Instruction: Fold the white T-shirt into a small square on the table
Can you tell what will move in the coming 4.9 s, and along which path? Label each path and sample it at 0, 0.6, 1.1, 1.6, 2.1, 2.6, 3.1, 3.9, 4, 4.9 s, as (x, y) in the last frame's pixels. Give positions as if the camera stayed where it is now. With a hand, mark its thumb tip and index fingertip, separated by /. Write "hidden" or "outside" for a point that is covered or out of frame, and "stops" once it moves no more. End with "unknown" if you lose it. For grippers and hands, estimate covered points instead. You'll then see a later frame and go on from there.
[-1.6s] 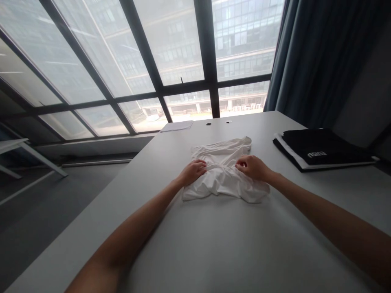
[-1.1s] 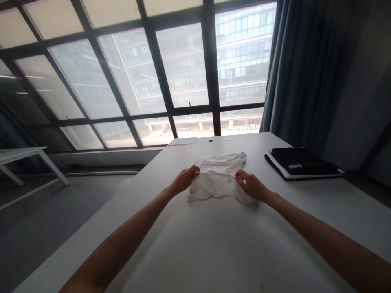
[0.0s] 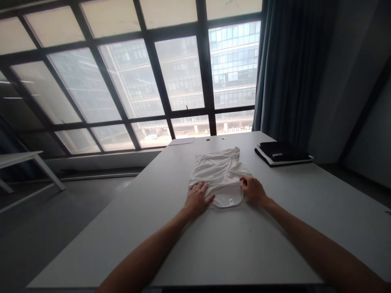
left hand: (213, 195)/(210, 186) (208, 193)/(210, 195) (211, 195)/(214, 192) (212, 194)/(214, 196) (211, 197)/(210, 199) (207, 200)/(207, 203) (205, 195)/(202, 200) (207, 193)/(209, 190) (205, 191)/(208, 186) (207, 204)/(207, 204)
right hand: (242, 184)/(239, 182) (255, 174)/(254, 175) (266, 171)/(264, 171) (270, 168)/(267, 172) (247, 187)/(250, 189) (252, 193)/(251, 194) (248, 200)/(249, 201) (243, 201)/(244, 204) (243, 201)/(244, 204) (251, 202)/(249, 205)

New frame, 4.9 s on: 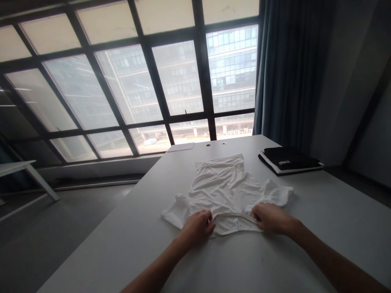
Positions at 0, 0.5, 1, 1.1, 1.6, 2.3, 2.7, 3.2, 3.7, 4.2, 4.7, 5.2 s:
white T-shirt: (224, 191) (224, 202) (225, 202) (225, 200) (222, 195) (225, 197) (226, 200) (227, 202) (228, 198) (224, 186) (224, 187) (226, 194)
left hand: (211, 224)/(211, 224) (203, 212)/(207, 214) (199, 165)/(201, 163) (198, 164)/(198, 161) (197, 158)/(196, 158) (204, 159)/(204, 155) (209, 161)/(207, 159) (203, 158)/(203, 156) (209, 161)/(206, 158) (222, 180)/(222, 174) (222, 206)/(224, 194) (222, 219)/(223, 206)
right hand: (262, 222)/(260, 224) (261, 221)/(259, 223) (246, 161)/(245, 161) (246, 158)/(246, 158) (242, 152)/(242, 151) (238, 153)/(239, 151) (232, 158)/(235, 156) (237, 151)/(237, 151) (233, 156)/(237, 153) (227, 173)/(225, 168) (240, 201)/(235, 191) (248, 218)/(242, 205)

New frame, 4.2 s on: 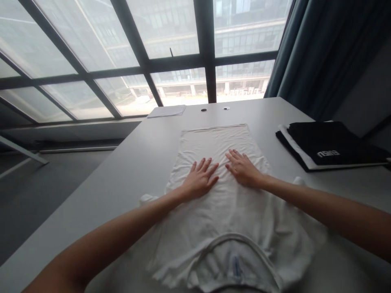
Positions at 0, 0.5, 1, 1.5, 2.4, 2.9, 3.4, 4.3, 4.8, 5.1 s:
white T-shirt: (221, 181) (221, 195) (224, 210) (222, 205) (223, 197) (221, 199) (224, 198) (223, 199) (224, 210) (225, 214)
left hand: (218, 173)/(218, 162) (215, 227)/(220, 204) (213, 258)/(217, 227) (192, 233)/(193, 209) (200, 240)/(204, 215) (200, 239)/(203, 214) (200, 239)/(204, 215) (200, 239)/(203, 214) outside/(230, 270) (203, 265)/(212, 234)
right hand: (226, 163)/(225, 153) (245, 223)/(238, 200) (258, 260)/(247, 226) (280, 210)/(276, 190) (346, 214)/(350, 217) (366, 201)/(352, 193) (316, 198)/(312, 180) (314, 203)/(310, 184) (268, 246)/(260, 212) (269, 243)/(258, 213)

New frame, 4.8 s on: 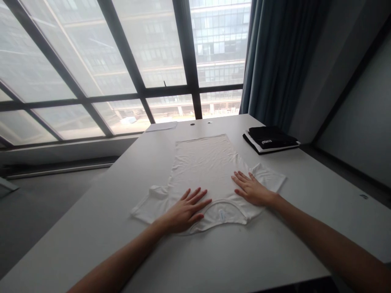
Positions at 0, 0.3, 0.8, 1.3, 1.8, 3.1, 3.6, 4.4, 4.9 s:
left hand: (203, 217)/(212, 201) (197, 200)/(201, 187) (171, 183)/(173, 175) (164, 207)/(165, 193) (162, 204)/(160, 191) (198, 190)/(199, 179) (188, 159)/(195, 156) (195, 151)/(201, 149) (194, 145)/(198, 143)
right hand: (234, 191)/(230, 177) (234, 188)/(229, 176) (234, 191)/(228, 179) (233, 193)/(227, 182) (232, 197)/(226, 184) (229, 166)/(223, 166) (248, 146)/(239, 145) (219, 144)/(213, 145) (216, 139)/(210, 140)

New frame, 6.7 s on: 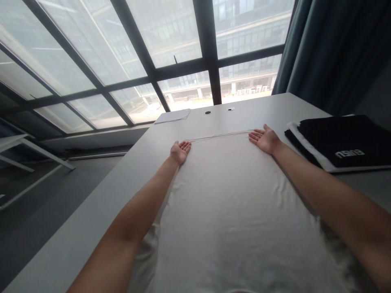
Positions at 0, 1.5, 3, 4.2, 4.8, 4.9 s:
white T-shirt: (227, 199) (226, 198) (226, 199) (226, 232) stops
left hand: (178, 141)/(185, 139) (321, 283)/(326, 241) (188, 158)/(188, 152) outside/(221, 271) outside outside
right hand: (263, 125)/(252, 127) (260, 118)/(251, 123) (234, 145)/(229, 143) (267, 283)/(251, 245) (273, 282)/(254, 249) (272, 279)/(254, 247)

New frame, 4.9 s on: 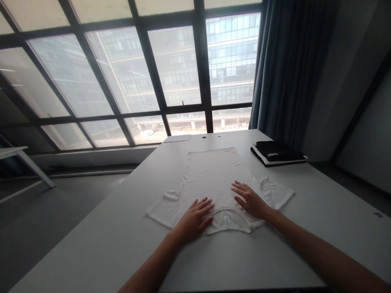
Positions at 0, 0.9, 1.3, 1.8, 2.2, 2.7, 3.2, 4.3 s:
white T-shirt: (216, 183) (219, 186) (219, 187) (219, 187) (218, 188) (217, 187) (219, 187) (218, 192)
left hand: (212, 220)/(216, 207) (213, 225)/(215, 207) (216, 235)/(219, 210) (209, 216)/(214, 204) (207, 220)/(207, 205) (194, 207)/(191, 196) (202, 209)/(201, 197) (207, 161)/(205, 157)
right hand: (236, 198)/(229, 190) (232, 209)/(227, 198) (232, 216)/(225, 201) (233, 211)/(225, 199) (233, 215)/(226, 201) (234, 201)/(229, 191) (233, 204)/(229, 194) (228, 146)/(220, 149)

